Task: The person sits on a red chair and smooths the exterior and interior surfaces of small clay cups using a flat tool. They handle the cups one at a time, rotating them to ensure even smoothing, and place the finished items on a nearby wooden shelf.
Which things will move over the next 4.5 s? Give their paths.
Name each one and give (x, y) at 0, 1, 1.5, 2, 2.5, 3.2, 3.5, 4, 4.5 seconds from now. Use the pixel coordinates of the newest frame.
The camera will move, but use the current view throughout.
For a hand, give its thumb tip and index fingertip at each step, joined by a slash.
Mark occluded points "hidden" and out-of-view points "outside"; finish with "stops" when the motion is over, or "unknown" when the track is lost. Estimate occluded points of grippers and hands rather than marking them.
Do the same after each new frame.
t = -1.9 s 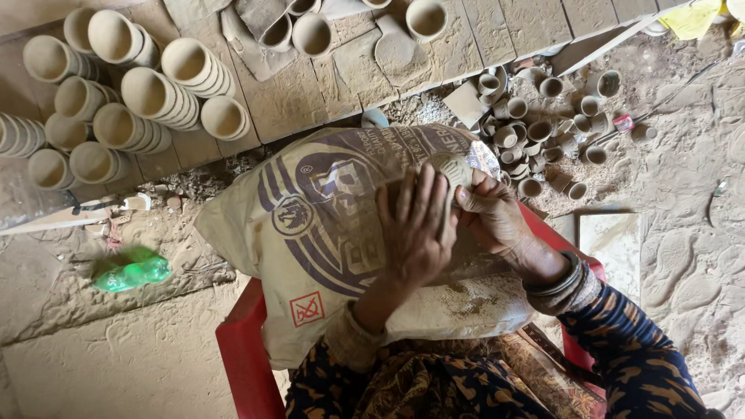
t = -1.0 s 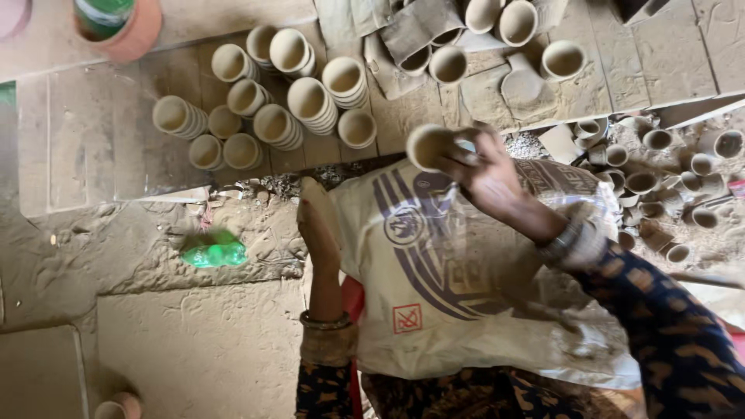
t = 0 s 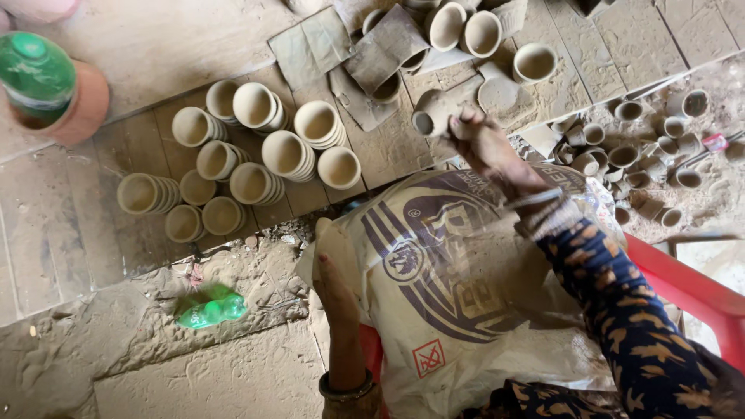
small clay cup: (436, 116) (504, 227) (466, 236) (472, 275) (476, 243) (479, 242) (478, 251) (485, 253) (482, 261)
flat sanding pad: (334, 254) (440, 231) (447, 236) (425, 223) (432, 241) (455, 233) (440, 239) (471, 257) (459, 244)
left hand: (324, 255)/(338, 239) (434, 236)/(428, 193) (458, 246)/(436, 198) (403, 228)/(418, 204) (416, 249)/(430, 205) (464, 244)/(447, 197) (419, 238)/(442, 211) (469, 258)/(447, 213) (467, 250)/(457, 208)
right hand: (449, 121)/(439, 117) (520, 206)/(501, 192) (469, 262)/(469, 259) (482, 278)/(470, 264) (484, 264)/(478, 246) (484, 265)/(493, 272) (496, 274)/(485, 256) (488, 271)/(485, 260) (483, 278)/(487, 281)

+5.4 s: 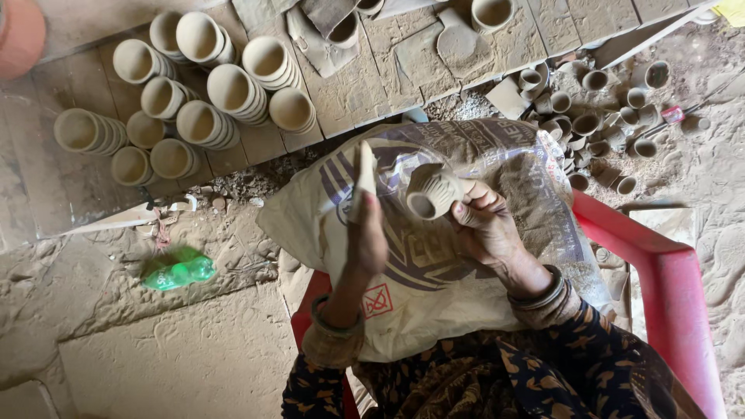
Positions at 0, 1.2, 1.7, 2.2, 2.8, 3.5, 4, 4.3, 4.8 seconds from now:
small clay cup: (433, 193) (423, 200) (438, 193) (443, 213) (428, 207) (456, 202) (442, 209) (439, 209) (409, 212)
flat sanding pad: (364, 177) (368, 187) (395, 187) (436, 211) (379, 187) (444, 211) (422, 200) (417, 200) (398, 244)
left hand: (377, 202)/(372, 163) (354, 190)/(363, 155) (400, 214)/(402, 170) (425, 209)/(417, 167) (363, 181)/(380, 153) (434, 225)/(420, 175) (440, 218)/(432, 178) (418, 208)/(420, 182) (374, 198)/(412, 178)
right hand: (457, 208)/(450, 184) (450, 202)/(437, 182) (444, 224)/(445, 208) (438, 235)/(433, 215) (444, 233)/(437, 219) (446, 229)/(443, 215) (444, 229)/(440, 215) (449, 232)/(438, 222) (509, 267)/(499, 237)

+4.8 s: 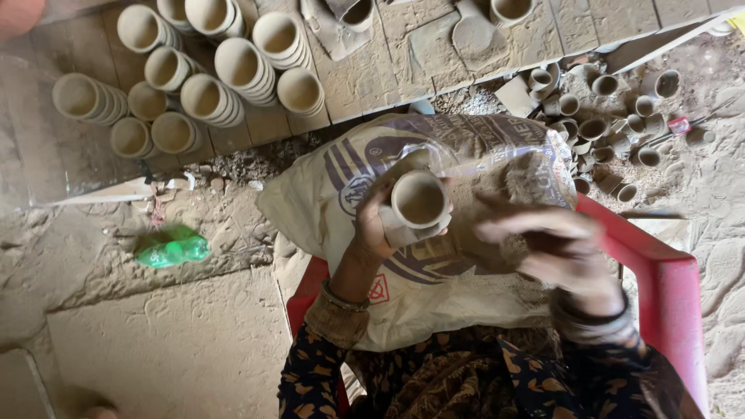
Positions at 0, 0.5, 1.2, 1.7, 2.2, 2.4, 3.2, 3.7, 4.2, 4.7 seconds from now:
small clay cup: (418, 199) (415, 199) (408, 194) (405, 196) (402, 189) (401, 188) (426, 194) (484, 184) (495, 186) hidden
flat sanding pad: (404, 230) (400, 231) (403, 226) (399, 227) (395, 221) (393, 221) (419, 225) (463, 222) (474, 169) (568, 228)
left hand: (383, 182)/(422, 165) (380, 180)/(420, 164) (380, 175)/(418, 162) (377, 173)/(416, 163) (377, 172)/(411, 157) (375, 170)/(411, 157) (386, 173)/(426, 159) (459, 167)/(484, 150) (486, 180)/(464, 124) (556, 246)/(562, 199)
right hand: (517, 258)/(509, 227) (647, 255)/(658, 229) (574, 207)/(584, 187) (570, 193)/(577, 174) (585, 197)/(592, 176) (602, 206)/(610, 184) (483, 268)/(464, 257) (476, 223)/(494, 153) (496, 211)/(497, 165) (494, 213)/(474, 193)

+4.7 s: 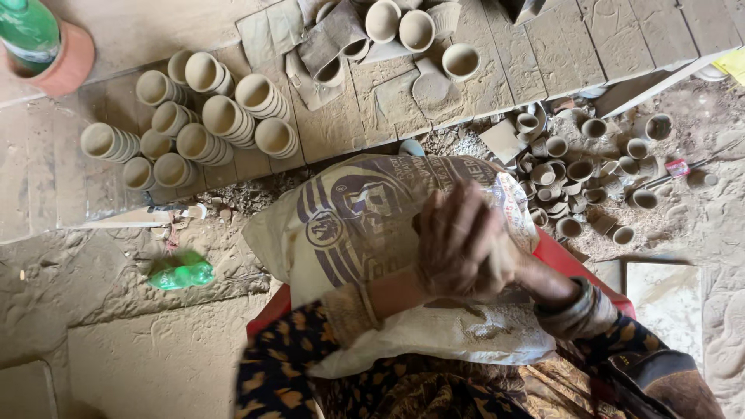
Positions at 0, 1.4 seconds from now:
flat sanding pad: (495, 247) (451, 194)
left hand: (491, 264)/(483, 220) (474, 212)/(475, 194)

